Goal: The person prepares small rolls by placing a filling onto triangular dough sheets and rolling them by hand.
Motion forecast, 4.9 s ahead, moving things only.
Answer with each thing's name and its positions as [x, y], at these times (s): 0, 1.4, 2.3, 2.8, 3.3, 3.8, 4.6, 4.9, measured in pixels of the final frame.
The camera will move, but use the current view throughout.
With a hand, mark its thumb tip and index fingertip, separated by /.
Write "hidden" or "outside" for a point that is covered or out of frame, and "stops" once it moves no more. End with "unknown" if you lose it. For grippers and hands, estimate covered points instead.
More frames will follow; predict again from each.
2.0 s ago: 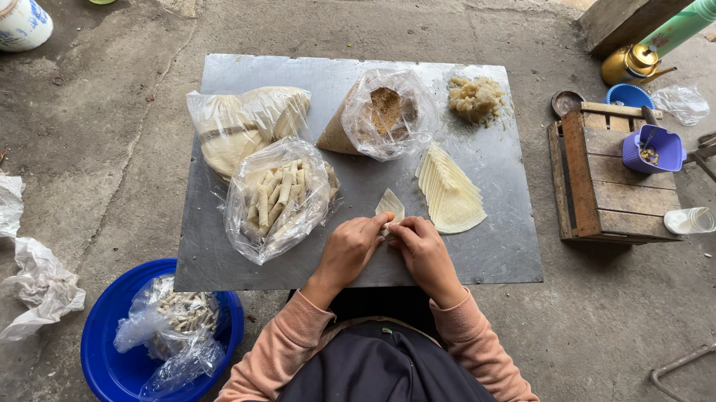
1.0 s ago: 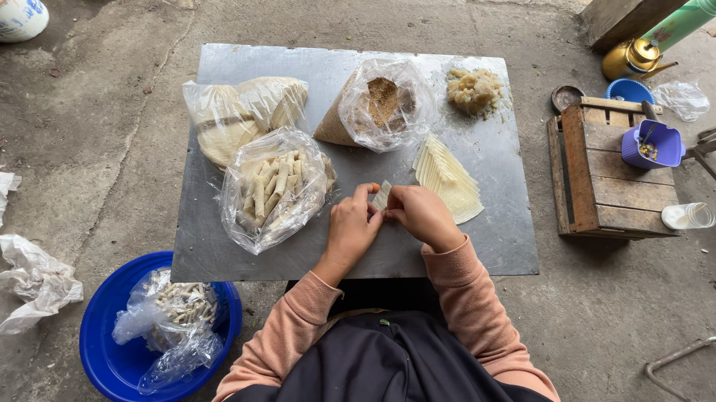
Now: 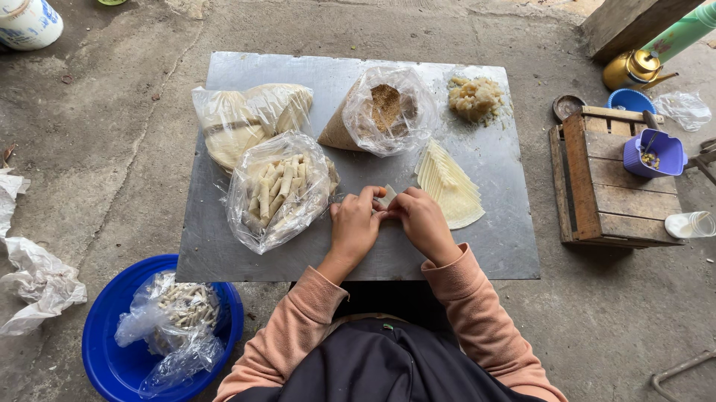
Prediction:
triangular dough sheet: [387, 199] [387, 199] [387, 189] [394, 183] [400, 185] hidden hidden hidden
triangular dough sheet: hidden hidden hidden [466, 206] [450, 201] [410, 191] [388, 206] [388, 206]
left hand: [387, 211]/[384, 194] [383, 204]/[381, 188] [384, 189]/[379, 172] [386, 179]/[384, 163] [397, 188]/[396, 171] [289, 195]/[260, 164] [376, 224]/[363, 194] [374, 218]/[367, 193]
right hand: [390, 210]/[392, 209] [393, 206]/[395, 201] [393, 190]/[398, 188] [405, 160]/[409, 164] [443, 222]/[447, 216] [403, 205]/[404, 201] [397, 144]/[390, 123] [381, 141]/[376, 129]

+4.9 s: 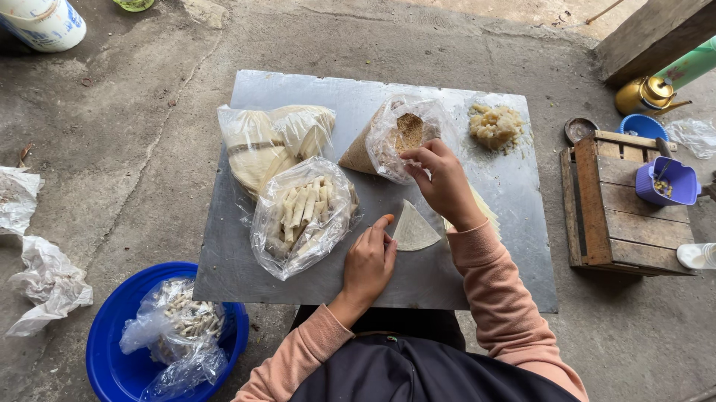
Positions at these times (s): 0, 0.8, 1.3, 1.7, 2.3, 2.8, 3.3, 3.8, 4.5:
small clear plastic spoon: [403, 145] [428, 141] [444, 157] [430, 235] [431, 242] [454, 228] hidden hidden hidden
right hand: [407, 167]/[403, 155] [450, 143]/[441, 139] [489, 162]/[478, 157] [467, 231]/[455, 228] [461, 243]/[454, 241] [490, 234]/[483, 227] [431, 173]/[444, 153] [428, 250]/[437, 240] [412, 249]/[412, 239]

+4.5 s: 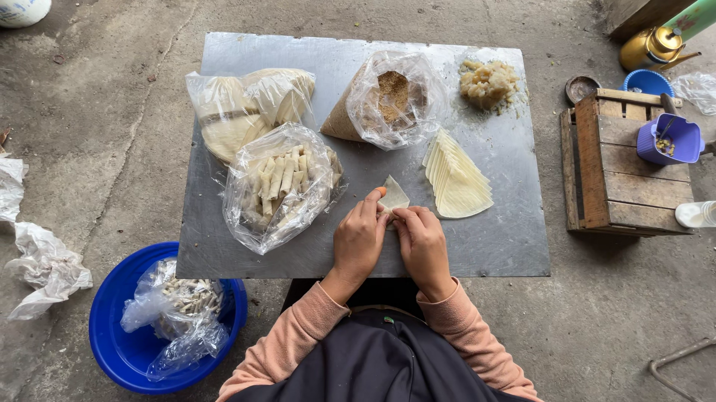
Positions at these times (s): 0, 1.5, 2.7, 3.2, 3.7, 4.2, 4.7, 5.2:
triangular dough sheet: [393, 199] [389, 193] [392, 190] [392, 189] [394, 189] [393, 192] [390, 188] [389, 183]
left hand: [388, 214]/[382, 189] [383, 205]/[387, 182] [385, 202]/[391, 186] [389, 198]/[385, 180] [389, 197]/[390, 187] [389, 199]/[389, 180] [386, 193]/[386, 176] [384, 181]/[373, 160]
right hand: [397, 220]/[396, 210] [395, 206]/[398, 199] [398, 208]/[398, 205] [398, 197]/[404, 194] [401, 197]/[403, 194] [399, 201]/[401, 194] [399, 192]/[399, 188] [393, 178]/[402, 173]

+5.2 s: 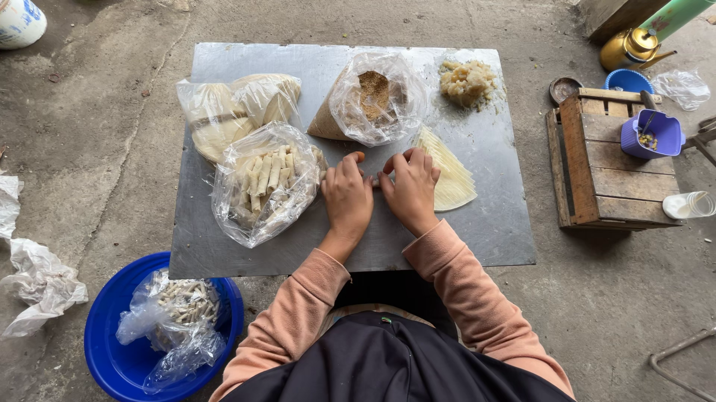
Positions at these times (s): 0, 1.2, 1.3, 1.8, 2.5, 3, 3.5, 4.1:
triangular dough sheet: [376, 180] [256, 187] [260, 182] hidden hidden hidden hidden hidden
triangular dough sheet: [453, 190] [440, 188] [434, 188] [386, 201] stops
small clear plastic spoon: hidden hidden hidden hidden [385, 90] [389, 106] [413, 132] [400, 203]
left hand: [371, 178]/[360, 158] [265, 192]/[238, 160] [270, 195]/[242, 162] [365, 212]/[354, 185] [370, 209]/[361, 190] [370, 210]/[361, 190] [366, 208]/[358, 188] [364, 206]/[352, 184]
right hand: [381, 175]/[388, 170] [459, 172]/[460, 170] [440, 170]/[440, 167] [394, 168]/[406, 151] [401, 108]/[394, 93] [403, 112]/[400, 103] [449, 146]/[446, 137] [429, 210]/[424, 203]

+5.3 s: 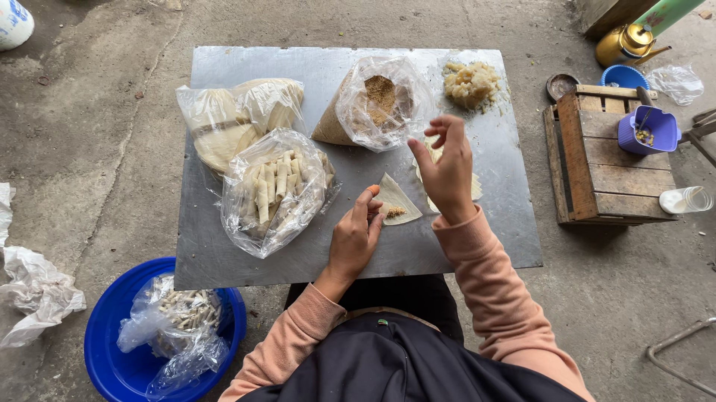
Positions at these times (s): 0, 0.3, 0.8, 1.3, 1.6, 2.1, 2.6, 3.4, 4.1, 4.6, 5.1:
triangular dough sheet: [395, 203] [398, 204] [397, 203] [391, 195] [390, 192] [391, 193] [381, 189] stops
left hand: [382, 214]/[375, 186] [389, 218]/[380, 188] [391, 218]/[386, 188] [390, 219]/[386, 189] [386, 224]/[384, 192] [388, 210]/[386, 189] [380, 202]/[378, 180] [383, 201]/[382, 187] [382, 196]/[386, 184] [383, 196]/[385, 176] [384, 190]/[384, 170]
right hand: [409, 139]/[430, 126] [420, 213]/[428, 210] [416, 215]/[425, 214] [397, 217]/[399, 207] [398, 218]/[392, 208] [396, 216]/[393, 208] [386, 205]/[394, 198] [393, 201]/[394, 198] [399, 199]/[395, 198] [397, 194]/[393, 193] [397, 191]/[394, 190]

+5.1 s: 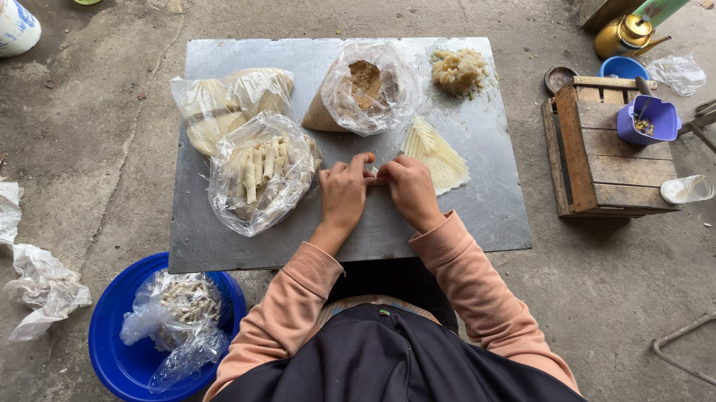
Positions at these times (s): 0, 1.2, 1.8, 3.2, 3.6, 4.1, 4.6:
triangular dough sheet: hidden [429, 176] [435, 174] [383, 189] [389, 192] [389, 192] [397, 185]
left hand: [372, 177]/[371, 157] [381, 168]/[376, 144] [247, 155]/[195, 132] unknown
right hand: [384, 178]/[381, 176] [422, 167]/[429, 164] [435, 180]/[438, 179] [380, 188]/[378, 174] [415, 117]/[416, 112] [367, 114]/[381, 104] [377, 91]/[381, 83]

